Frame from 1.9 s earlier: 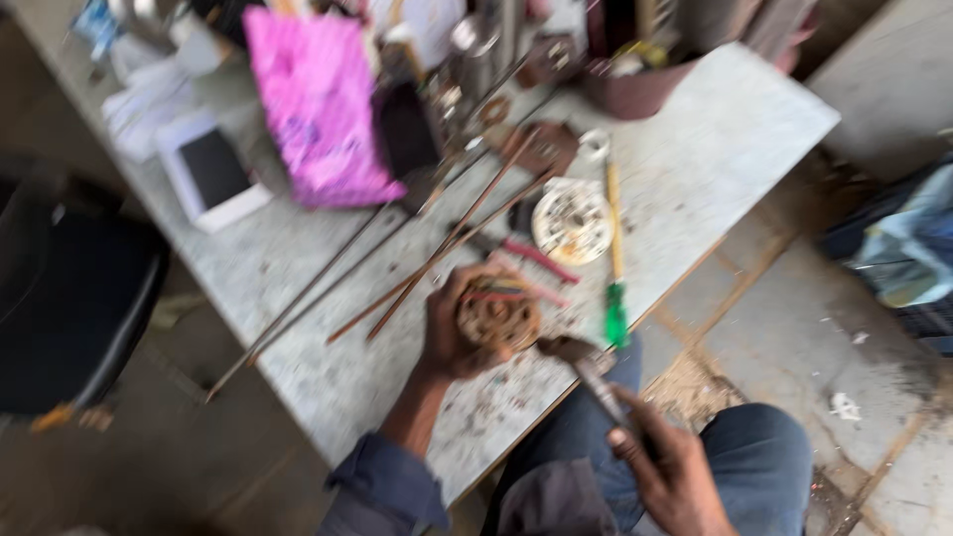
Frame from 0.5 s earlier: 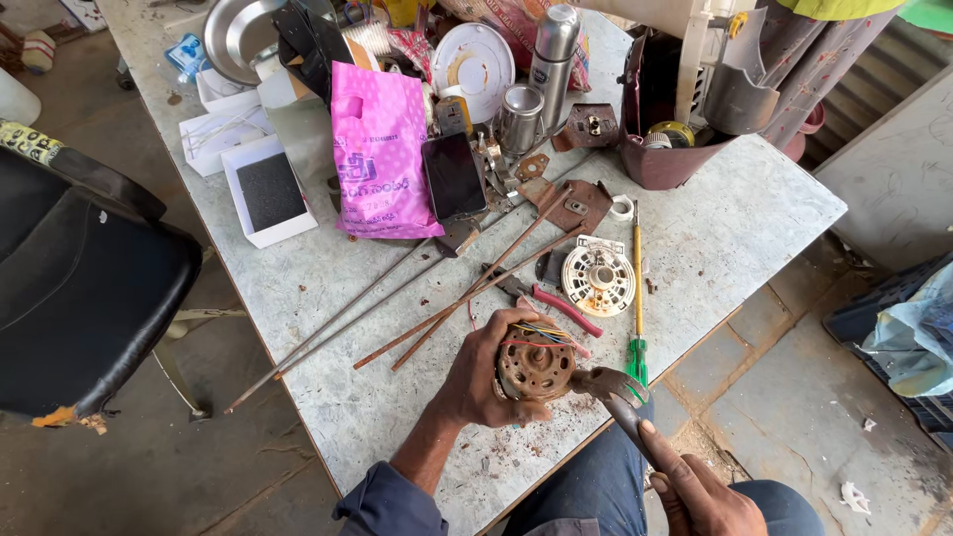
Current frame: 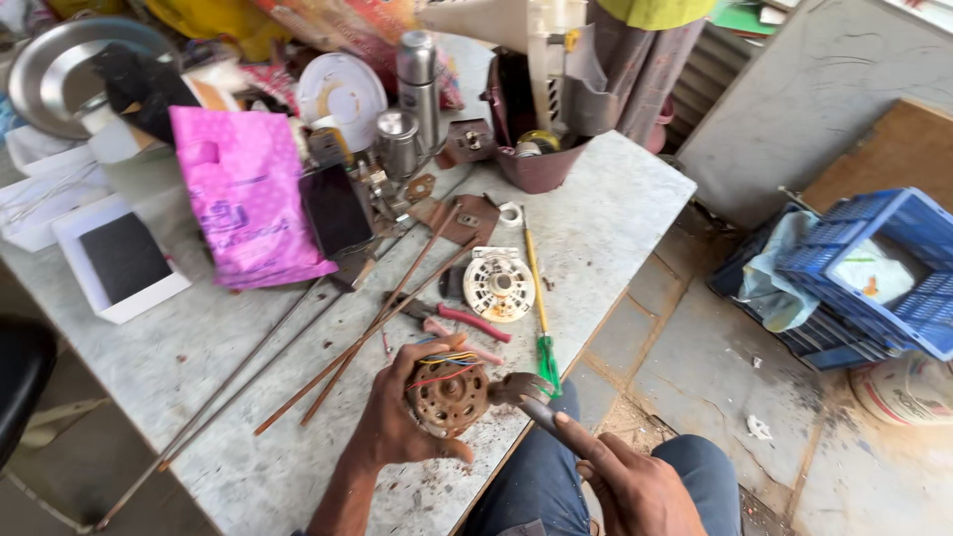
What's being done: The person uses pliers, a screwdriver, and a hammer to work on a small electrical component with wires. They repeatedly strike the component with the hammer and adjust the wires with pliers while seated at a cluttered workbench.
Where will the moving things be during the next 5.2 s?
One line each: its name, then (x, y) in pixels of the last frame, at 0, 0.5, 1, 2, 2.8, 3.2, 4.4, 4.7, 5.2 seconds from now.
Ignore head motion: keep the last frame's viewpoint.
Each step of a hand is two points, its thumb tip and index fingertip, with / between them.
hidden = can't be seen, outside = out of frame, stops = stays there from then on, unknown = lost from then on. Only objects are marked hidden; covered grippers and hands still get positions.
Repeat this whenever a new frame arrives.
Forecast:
rusty electric motor with wires: (447, 393) (447, 394) (463, 406) (435, 388) (432, 390) (433, 393) (431, 395) (427, 393) (419, 353)
claw hammer: (539, 412) (539, 413) (560, 426) (749, 474) (749, 491) (737, 439) (645, 428) (760, 494) (549, 421)
left hand: (470, 464)/(447, 343) (467, 460)/(451, 342) (487, 434)/(453, 355) (478, 421)/(418, 350) (476, 423)/(411, 353) (476, 427)/(411, 357) (475, 432)/(404, 362) (472, 429)/(400, 362) (438, 404)/(396, 326)
right hand: (586, 472)/(564, 412) (578, 470)/(560, 413) (593, 519)/(591, 444) (648, 503)/(658, 468) (642, 498)/(676, 457) (636, 532)/(659, 472) (576, 520)/(579, 478) (592, 519)/(606, 457) (567, 510)/(575, 441)

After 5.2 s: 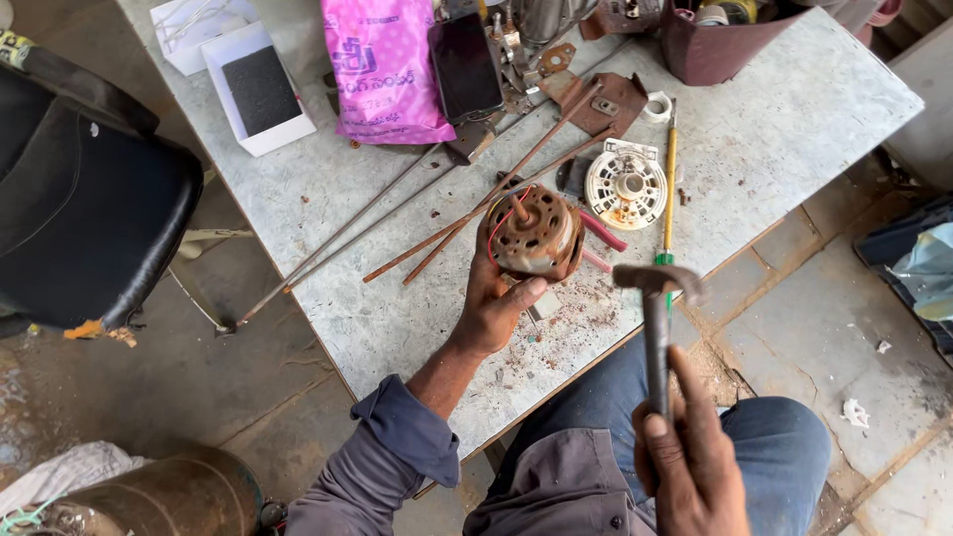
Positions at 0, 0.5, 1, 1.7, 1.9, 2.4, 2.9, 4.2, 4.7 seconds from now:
rusty electric motor with wires: (533, 234) (547, 240) (526, 252) (523, 257) (523, 258) (542, 292) (535, 278) (562, 306) (561, 314)
claw hammer: (657, 335) (654, 341) (611, 356) (610, 363) (623, 369) (660, 340) (631, 352) (645, 351) (786, 388)
left hand: (545, 288)/(512, 201) (555, 290)/(519, 206) (492, 276)/(537, 217) (480, 268)/(537, 217) (496, 289)/(530, 211) (565, 362)/(550, 233) (556, 346)/(546, 239) (584, 380)/(572, 268) (596, 360)/(561, 282)
right hand: (656, 424)/(681, 362) (655, 414)/(675, 359) (620, 433)/(634, 369) (613, 430)/(633, 371) (626, 436)/(641, 386) (669, 416)/(683, 358) (641, 423)/(655, 361) (653, 439)/(669, 375) (735, 475)/(778, 430)

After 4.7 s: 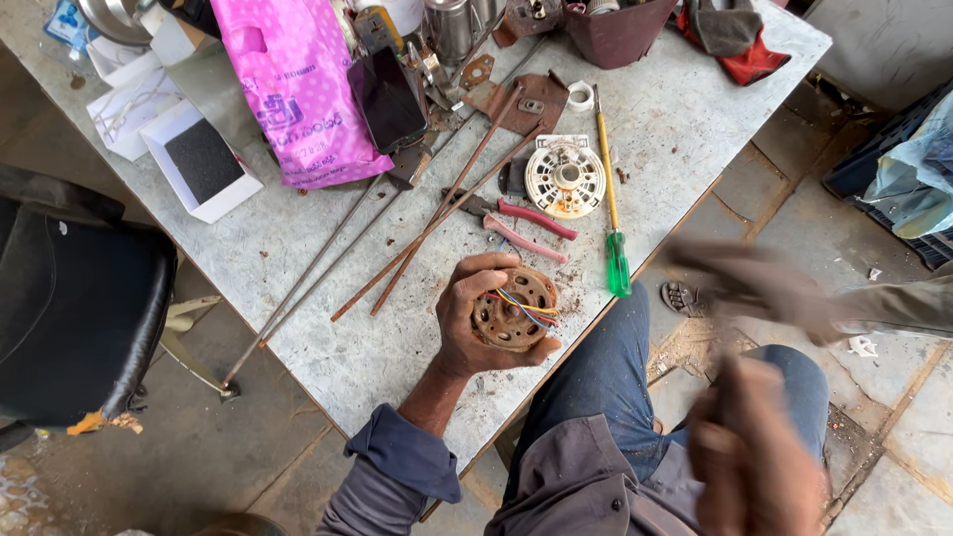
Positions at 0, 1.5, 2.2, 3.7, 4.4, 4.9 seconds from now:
rusty electric motor with wires: (514, 310) (479, 322) (486, 322) (482, 319) (487, 323) (494, 325)
claw hammer: (733, 335) hidden (657, 353) (668, 346) (676, 333) (809, 383)
left hand: (558, 346)/(505, 279) (537, 350)/(455, 297) (544, 360)/(463, 299) (537, 356)/(459, 295) (541, 360)/(469, 301) (542, 362)/(472, 303)
right hand: (705, 428)/(732, 377) (691, 417)/(696, 372) (669, 432)/(679, 385) (655, 408)/(657, 390) (666, 419)/(668, 370) (662, 399)/(661, 345)

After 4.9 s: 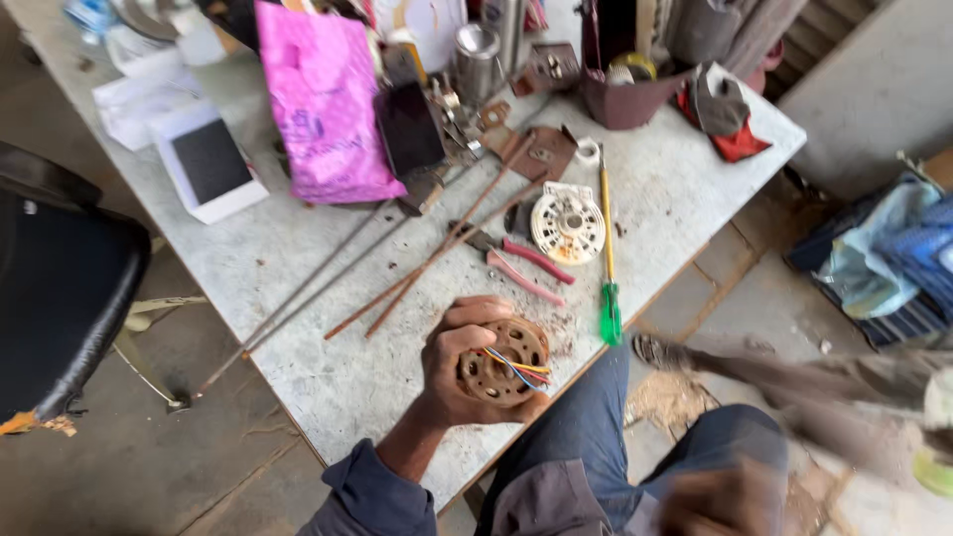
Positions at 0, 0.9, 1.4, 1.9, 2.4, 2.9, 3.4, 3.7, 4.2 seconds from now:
rusty electric motor with wires: (502, 362) (510, 371) (518, 378) (521, 377) (512, 372) (512, 375) (515, 374) (508, 368) (355, 303)
claw hammer: (797, 447) (595, 394) (604, 389) (612, 400) (860, 524) (601, 400) (758, 456) (633, 394) (501, 311)
left hand: (544, 404)/(486, 338) (556, 407)/(502, 345) (563, 411)/(511, 357) (565, 413)/(510, 357) (560, 404)/(504, 356) (561, 408)/(504, 358) (558, 415)/(497, 364) (555, 409)/(488, 349) (293, 314)/(349, 259)
right hand: (657, 451)/(657, 397) (601, 464)/(614, 411) (628, 444)/(608, 424) (637, 453)/(635, 443) (702, 486)/(680, 467) (636, 443)/(634, 446) (683, 470)/(676, 456) (618, 443)/(621, 441) (530, 353)/(535, 330)

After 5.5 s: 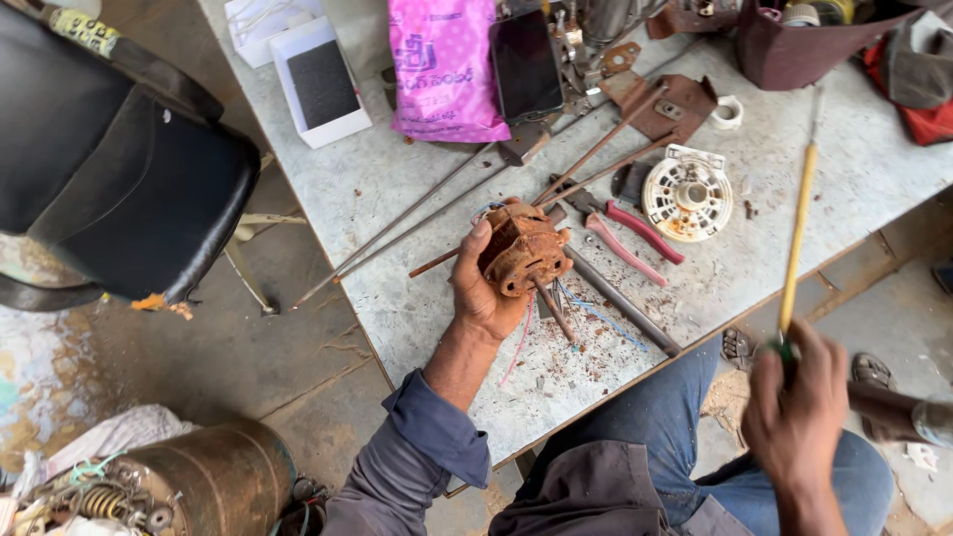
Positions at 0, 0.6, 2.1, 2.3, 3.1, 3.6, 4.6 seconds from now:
rusty electric motor with wires: (523, 249) (538, 248) (547, 266) (548, 266) (572, 290) (577, 293) (578, 296)
green-handled yellow screwdriver: (797, 246) (738, 174) (745, 156) stops
red and pink handled pliers: (614, 222) (614, 222) (665, 244) (711, 265) (667, 343) (669, 340) (676, 335)
left hand: (480, 228)/(516, 201) (497, 231)/(533, 206) (530, 259)/(534, 219) (536, 263)/(536, 220) (580, 285)/(564, 251) (584, 272)/(564, 256) (586, 287)/(583, 253)
right hand: (767, 353)/(786, 324) (763, 248)/(766, 218) (669, 252)/(660, 251) (702, 328)/(673, 307) (693, 400)/(678, 325) (699, 387)/(690, 321) (701, 379)/(702, 337)

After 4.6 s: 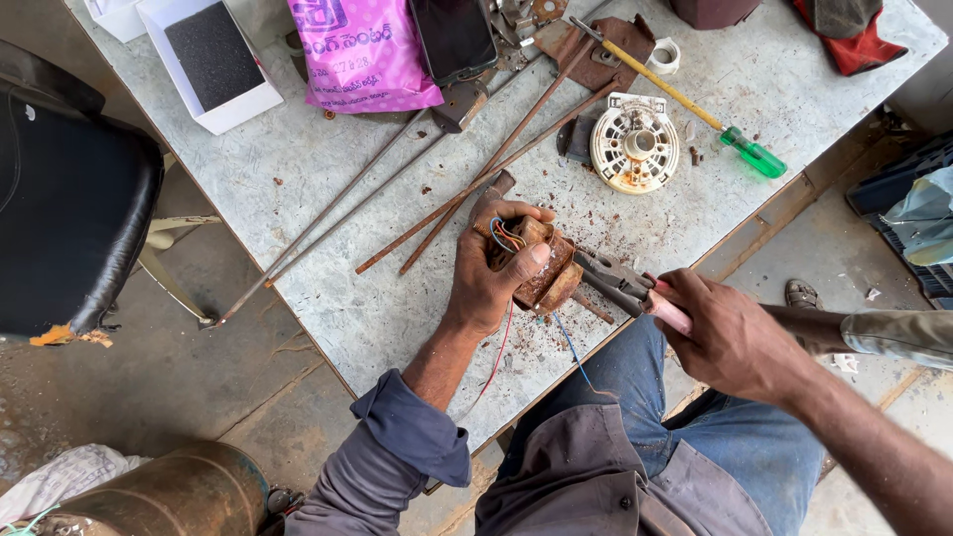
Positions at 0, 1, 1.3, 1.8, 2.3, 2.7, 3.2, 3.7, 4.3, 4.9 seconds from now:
rusty electric motor with wires: (536, 264) (519, 257) (521, 262) (514, 264) (529, 275) (544, 257) (521, 237) (526, 227) stops
red and pink handled pliers: (637, 290) (630, 269) (641, 292) (640, 295) (641, 310) (652, 299) (627, 279) (640, 271) stops
left hand: (544, 252)/(536, 217) (522, 244)/(512, 208) (519, 255)/(519, 212) (518, 266)/(523, 214) (529, 281)/(536, 228) (545, 260)/(555, 211) (518, 231)/(537, 194) (526, 223)/(539, 185) stops
right hand: (663, 329)/(660, 287) (653, 302)/(660, 256) (652, 323)/(656, 297) (676, 343)/(675, 328) (671, 359)/(661, 331) (673, 344)/(668, 319) (648, 331)/(639, 311) (673, 330)/(659, 315) (655, 314)/(652, 307) (658, 321)/(662, 313)

